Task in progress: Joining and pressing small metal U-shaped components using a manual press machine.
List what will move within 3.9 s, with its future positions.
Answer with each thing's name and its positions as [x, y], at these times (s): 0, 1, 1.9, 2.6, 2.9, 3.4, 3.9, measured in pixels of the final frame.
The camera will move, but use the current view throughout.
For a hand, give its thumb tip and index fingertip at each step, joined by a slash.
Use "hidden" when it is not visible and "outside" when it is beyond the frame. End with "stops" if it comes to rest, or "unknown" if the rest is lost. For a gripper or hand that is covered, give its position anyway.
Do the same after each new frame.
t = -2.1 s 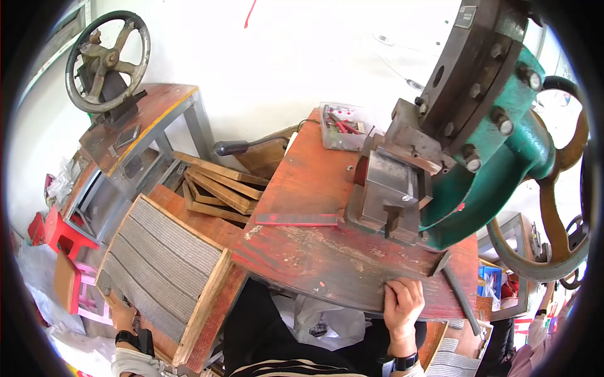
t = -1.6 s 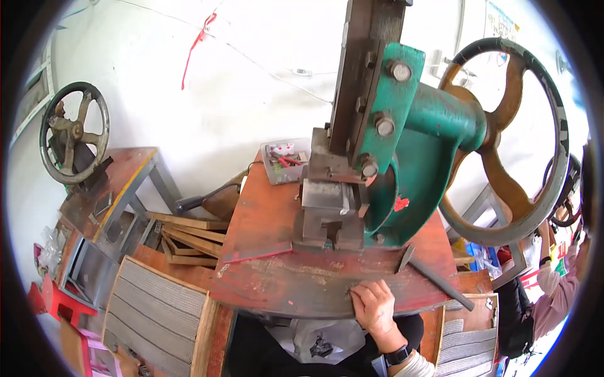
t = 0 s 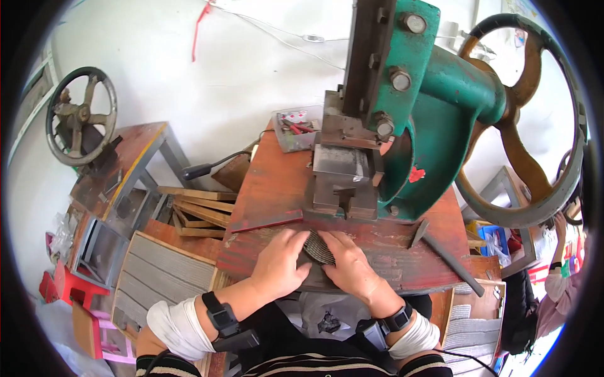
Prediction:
stack of metal link strips: [318, 248] [323, 252] [329, 253] [337, 199] [351, 160] [350, 152] [352, 150]
flat red-edged metal bar: [267, 221] [267, 221] [267, 221] [267, 221] [268, 220] [268, 220] [337, 168]
left hand: [308, 264]/[300, 227] [320, 271]/[322, 231] [321, 269]/[328, 235] [332, 213]/[325, 177] [345, 172]/[341, 145] [256, 233]/[253, 214] [329, 176]/[307, 162]
right hand: [325, 265]/[325, 228] [336, 267]/[334, 233] [334, 272]/[341, 229] [351, 221]/[357, 188] [364, 177]/[374, 159] [361, 161]/[372, 162] [373, 158]/[378, 162]

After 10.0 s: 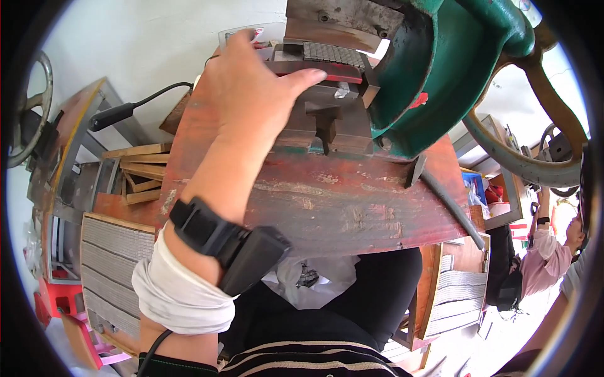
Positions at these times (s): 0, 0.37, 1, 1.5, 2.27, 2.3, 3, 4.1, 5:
stack of metal link strips: [333, 56] [333, 56] [336, 63] [272, 120] [316, 224] [316, 224] [314, 221] stops
flat red-edged metal bar: [313, 71] [225, 177] stops
single metal link strip: hidden hidden hidden hidden hidden hidden hidden [331, 231] [363, 216]
left hand: [309, 73]/[253, 33] [228, 181]/[200, 168] [333, 82]/[321, 54] [271, 153]/[255, 122] [316, 248]/[306, 207] [317, 249]/[307, 207] [312, 248]/[306, 207] [311, 244]/[308, 203] [308, 242]/[303, 203]

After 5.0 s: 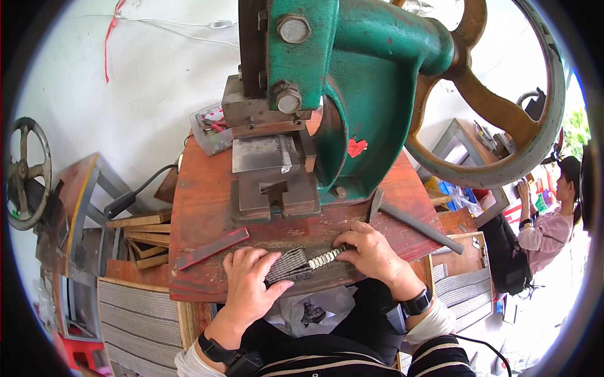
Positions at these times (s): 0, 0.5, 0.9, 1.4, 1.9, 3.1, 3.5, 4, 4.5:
stack of metal link strips: [287, 266] [289, 266] [290, 267] [291, 267] [286, 266] [293, 265] [294, 264] [269, 260] [252, 272]
single metal link strip: [327, 257] [363, 233] stops
left hand: [289, 285]/[278, 256] [291, 285]/[279, 257] [292, 284]/[278, 255] [290, 285]/[278, 257] [289, 285]/[273, 261] [298, 278]/[285, 256] [300, 282]/[284, 256] [280, 253]/[273, 247] [221, 245]/[264, 255]
right hand: [342, 254]/[340, 242] [323, 274]/[314, 247] [308, 276]/[296, 242] [300, 284]/[295, 240] [310, 276]/[300, 254] [302, 290]/[304, 249] [309, 273]/[299, 243] [338, 253]/[339, 239] [332, 254]/[335, 244]

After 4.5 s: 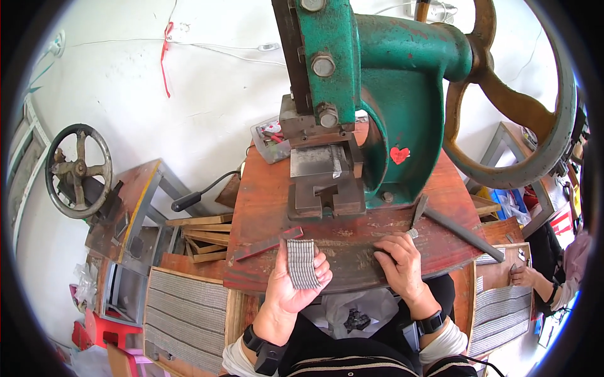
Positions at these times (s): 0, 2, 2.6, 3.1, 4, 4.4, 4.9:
stack of metal link strips: [302, 264] [339, 320] [342, 259] [335, 263] [333, 263] [343, 258] [320, 280]
single metal link strip: [412, 234] [399, 234] stops
left hand: [277, 239]/[314, 249] [329, 295]/[352, 315] [351, 276]/[336, 244] [339, 278]/[322, 237] [336, 276]/[322, 234] [341, 273]/[336, 245] [293, 258]/[333, 271]
right hand: [377, 254]/[380, 244] [407, 239]/[410, 227] [401, 247]/[405, 233] [340, 285]/[340, 255] [335, 303]/[324, 265] [348, 290]/[357, 248] [384, 267]/[395, 242]

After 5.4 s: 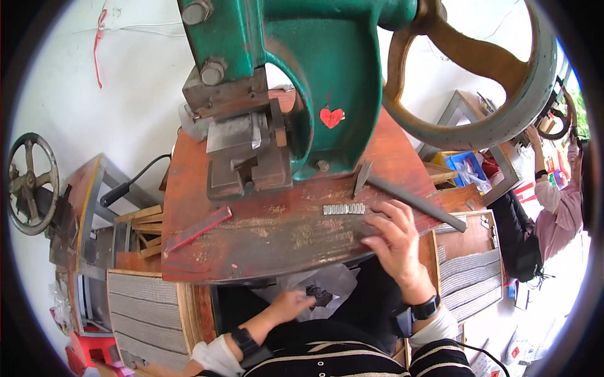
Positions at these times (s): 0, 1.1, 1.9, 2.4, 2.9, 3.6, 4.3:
stack of metal link strips: hidden [136, 358] [146, 354] [154, 358] hidden hidden [234, 222]
left hand: [315, 302]/[308, 297] [168, 372]/[165, 368] [148, 360]/[144, 359] [146, 353]/[147, 358] [129, 304]/[125, 291] unknown
right hand: [363, 240]/[369, 218] [435, 173]/[434, 163] [432, 176]/[433, 168] [429, 179]/[434, 173] [402, 197]/[407, 188] [316, 233]/[312, 216] [231, 242]/[236, 223]

